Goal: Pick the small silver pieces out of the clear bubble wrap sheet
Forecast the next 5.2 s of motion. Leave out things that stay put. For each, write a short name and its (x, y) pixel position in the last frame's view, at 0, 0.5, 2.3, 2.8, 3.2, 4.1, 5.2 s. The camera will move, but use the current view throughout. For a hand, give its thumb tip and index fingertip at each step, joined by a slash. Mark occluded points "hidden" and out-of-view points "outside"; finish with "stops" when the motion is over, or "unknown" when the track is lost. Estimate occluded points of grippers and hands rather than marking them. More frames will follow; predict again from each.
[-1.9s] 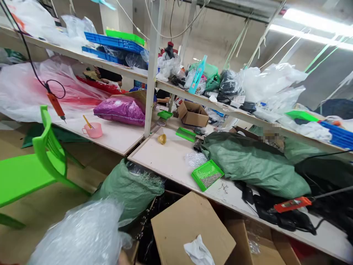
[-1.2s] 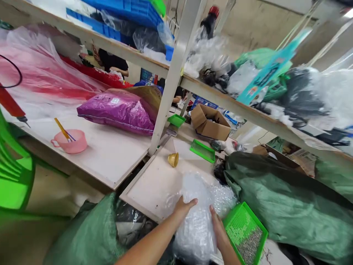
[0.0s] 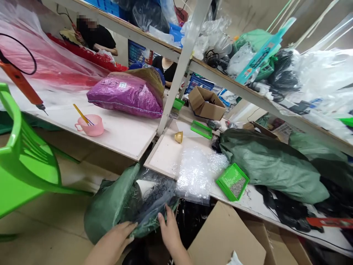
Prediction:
stack of clear bubble wrap: (195, 174) (195, 174) (209, 152) stops
open green woven sack: (128, 206) (146, 193) (182, 186) stops
left hand: (129, 236)/(140, 224) (168, 202)/(167, 189) (195, 141)/(190, 139) (201, 170)/(206, 164) (202, 169)/(203, 169) (202, 160)/(201, 161) (194, 161)/(187, 164)
right hand: (161, 213)/(165, 205) (210, 240)/(206, 231) (215, 162)/(217, 161) (211, 162)/(208, 166) (211, 167)/(206, 170) (214, 164)/(209, 166) (211, 165)/(207, 168)

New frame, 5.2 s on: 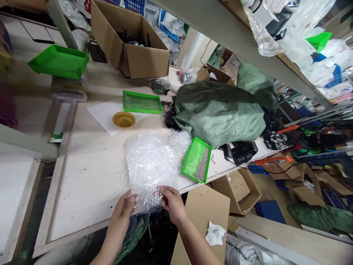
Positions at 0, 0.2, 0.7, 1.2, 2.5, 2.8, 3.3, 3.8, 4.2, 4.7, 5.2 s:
small clear bubble wrap sheet: (147, 191) (147, 192) (144, 193) (142, 194) (152, 186) (152, 186) (152, 186) (153, 166) (153, 170) (152, 172) (153, 182)
left hand: (134, 196)/(131, 191) (138, 198)/(137, 198) (128, 203)/(127, 195) (126, 193)/(130, 190) (136, 180)/(136, 182) (137, 168)/(132, 163) (145, 159)/(133, 150) (137, 150)/(136, 150) (139, 152)/(137, 150) (136, 152)/(136, 151) (149, 158)/(140, 151)
right hand: (161, 187)/(158, 191) (163, 186)/(161, 191) (164, 191)/(162, 191) (161, 192)/(159, 190) (167, 193)/(165, 185) (169, 186)/(166, 179) (161, 152)/(158, 146) (165, 154)/(163, 148) (167, 152)/(165, 152) (164, 155)/(164, 158) (158, 161)/(158, 163)

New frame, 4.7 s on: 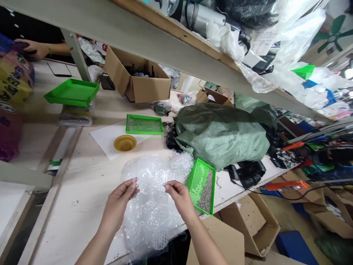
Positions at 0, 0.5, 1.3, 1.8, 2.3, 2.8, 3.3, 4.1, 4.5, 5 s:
small clear bubble wrap sheet: (151, 211) (152, 225) (152, 234) (163, 242) outside outside outside outside outside outside
left hand: (135, 183)/(135, 179) (149, 191)/(139, 180) (155, 198)/(155, 188) (162, 199)/(164, 186) (164, 209)/(166, 193) (163, 215)/(165, 193) (166, 213)/(171, 192) (168, 222)/(176, 222) (163, 217)/(160, 230) (171, 228)/(173, 230)
right hand: (165, 186)/(165, 188) (158, 193)/(159, 196) (157, 192)/(154, 192) (165, 192)/(160, 193) (174, 195)/(167, 199) (171, 202)/(164, 203) (173, 204)/(164, 202) (171, 216)/(174, 222) (162, 222)/(162, 222) (171, 220)/(171, 227)

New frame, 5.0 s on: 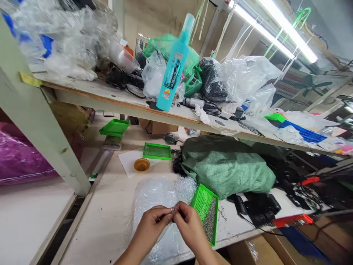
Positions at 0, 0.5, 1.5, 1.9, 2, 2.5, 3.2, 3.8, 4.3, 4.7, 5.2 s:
small clear bubble wrap sheet: (169, 238) (170, 239) (168, 240) (166, 240) (166, 239) (167, 240) (162, 245) (166, 242) (168, 238) (167, 238) (164, 244)
left hand: (173, 212)/(174, 219) (172, 213)/(177, 211) (168, 214)/(175, 207) (167, 209)/(169, 204) (168, 210)/(170, 204) (172, 213)/(176, 218) (171, 216)/(171, 221) (175, 214)/(173, 211) (173, 212)/(174, 208) (177, 210)/(174, 212) (169, 211)/(170, 213)
right hand: (173, 212)/(172, 217) (172, 212)/(173, 216) (173, 213)/(171, 217) (176, 214)/(176, 218) (176, 214)/(176, 219) (173, 217)/(171, 219) (171, 220)/(171, 226) (179, 219)/(180, 226) (176, 212)/(174, 212) (176, 216)/(176, 221) (176, 219)/(173, 222)

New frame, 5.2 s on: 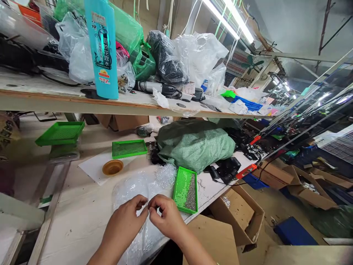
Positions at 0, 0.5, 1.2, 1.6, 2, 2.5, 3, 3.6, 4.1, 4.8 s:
small clear bubble wrap sheet: (145, 237) (144, 240) (130, 239) (129, 249) (115, 244) outside outside outside outside outside
left hand: (146, 205)/(149, 205) (150, 204)/(147, 219) (129, 214)/(132, 213) (134, 215)/(134, 224) (110, 218)/(107, 231) (116, 241)/(115, 255) outside outside outside (69, 233)/(69, 238)
right hand: (154, 209)/(151, 213) (146, 214)/(151, 214) (142, 216)/(141, 225) (134, 214)/(140, 226) (129, 218)/(131, 235) (127, 238)/(127, 245) outside outside outside (79, 250)/(89, 250)

